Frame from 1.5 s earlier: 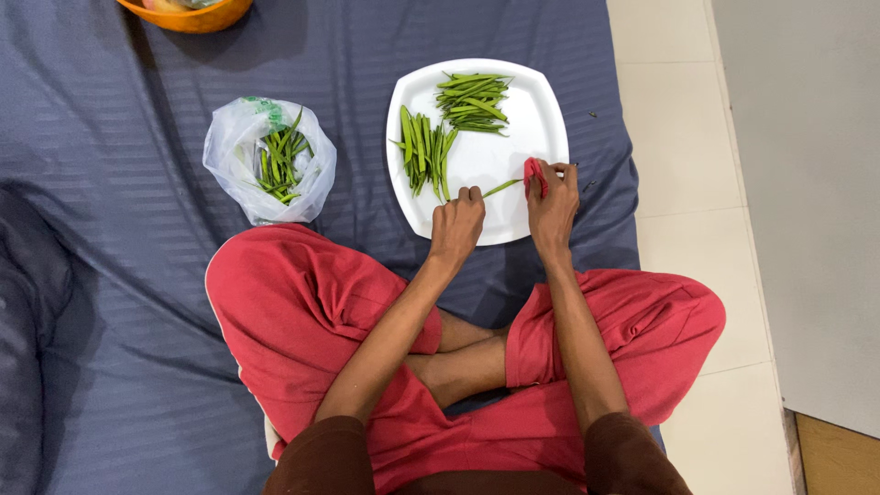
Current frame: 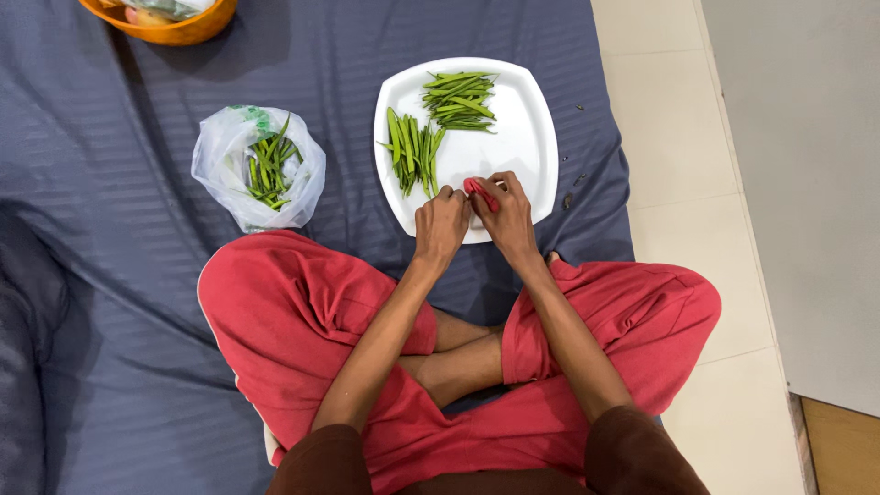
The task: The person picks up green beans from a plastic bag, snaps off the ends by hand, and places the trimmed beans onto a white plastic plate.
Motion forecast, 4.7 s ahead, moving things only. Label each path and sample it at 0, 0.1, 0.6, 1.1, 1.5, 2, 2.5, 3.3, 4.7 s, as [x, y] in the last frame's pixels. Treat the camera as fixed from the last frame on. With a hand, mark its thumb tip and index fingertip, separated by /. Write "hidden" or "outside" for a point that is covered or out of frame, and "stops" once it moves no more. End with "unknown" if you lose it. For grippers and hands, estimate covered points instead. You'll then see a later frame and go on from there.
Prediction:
small red cloth: [478, 191] [484, 186] [525, 170] [482, 183] [520, 167] [519, 179] [512, 179] [510, 180] [480, 186]
long curved green bean: [469, 197] [473, 197] [487, 184] [473, 194] [483, 187] [434, 160] stops
slender green bean: hidden hidden hidden hidden hidden hidden hidden [257, 162] [477, 189]
left hand: [467, 201]/[460, 204] [467, 202]/[459, 206] [471, 202]/[461, 201] [462, 205]/[460, 204] [466, 203]/[459, 205] [382, 155]/[374, 145] [260, 205]/[251, 191] [267, 166]/[245, 145] [463, 206]/[467, 193]
right hand: [476, 195]/[477, 177] [479, 188]/[481, 172] [525, 170]/[533, 154] [481, 188]/[481, 169] [517, 168]/[526, 152] [511, 183]/[525, 163] [495, 193]/[516, 159] [495, 194]/[514, 162] [485, 200]/[479, 171]

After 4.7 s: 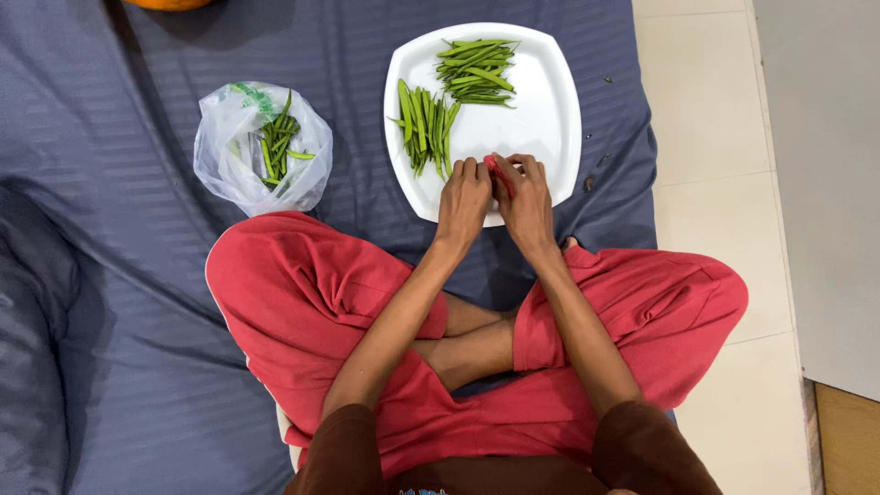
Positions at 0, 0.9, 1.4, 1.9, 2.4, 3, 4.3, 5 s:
small red cloth: [496, 169] [497, 170] [513, 143] [492, 171] [537, 140] [488, 168] [513, 147] [495, 175]
right hand: [501, 184]/[496, 154] [497, 174]/[496, 153] [520, 153]/[517, 133] [495, 179]/[492, 160] [541, 145]/[544, 129] [495, 177]/[488, 159] [515, 151]/[518, 136] [493, 182]/[495, 158]

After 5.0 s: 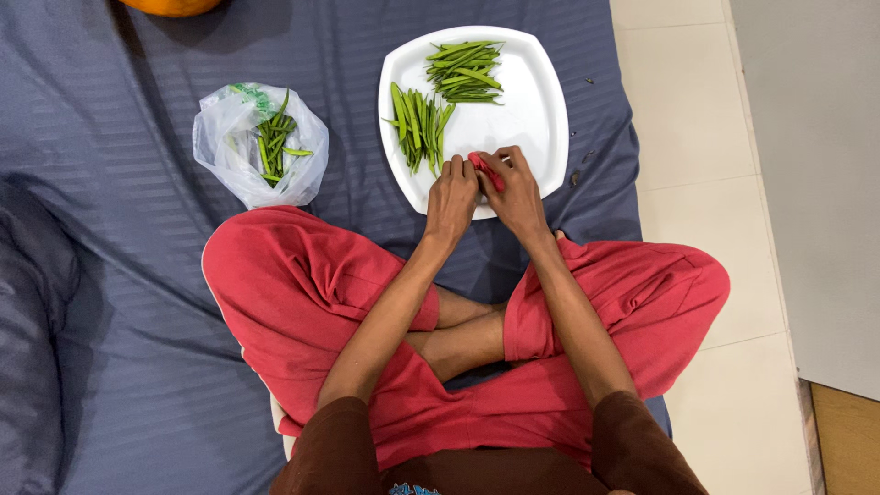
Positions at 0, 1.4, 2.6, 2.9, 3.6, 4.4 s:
small red cloth: [483, 168] [499, 141] [503, 141] [518, 167] [528, 161] [522, 143]
slender green bean: [480, 170] [486, 160] [488, 161] [482, 164] [494, 152] [491, 152]
left hand: [462, 183]/[466, 172] [463, 186]/[467, 176] [468, 181]/[465, 183] [484, 194]/[474, 196] [488, 171]/[476, 152] [466, 168]/[467, 162]
right hand: [481, 174]/[482, 151] [506, 151]/[499, 130] [513, 141]/[508, 125] [522, 167]/[527, 153] [531, 154]/[535, 137] [526, 141]/[527, 123]

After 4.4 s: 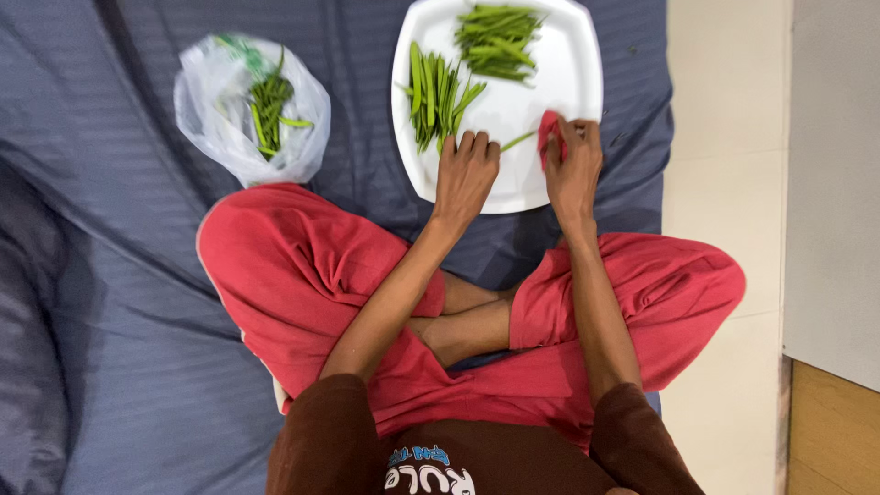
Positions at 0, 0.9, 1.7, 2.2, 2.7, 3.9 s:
small red cloth: [550, 135] [512, 143] [494, 150] [528, 137] [530, 126] [504, 139]
slender green bean: [514, 143] [500, 161] [489, 159] [502, 155] [502, 148] [504, 141]
right hand: [555, 133]/[558, 112] [525, 180]/[512, 142] [505, 185]/[495, 150] [528, 164]/[530, 133] [534, 154]/[529, 126] [512, 171]/[505, 139]

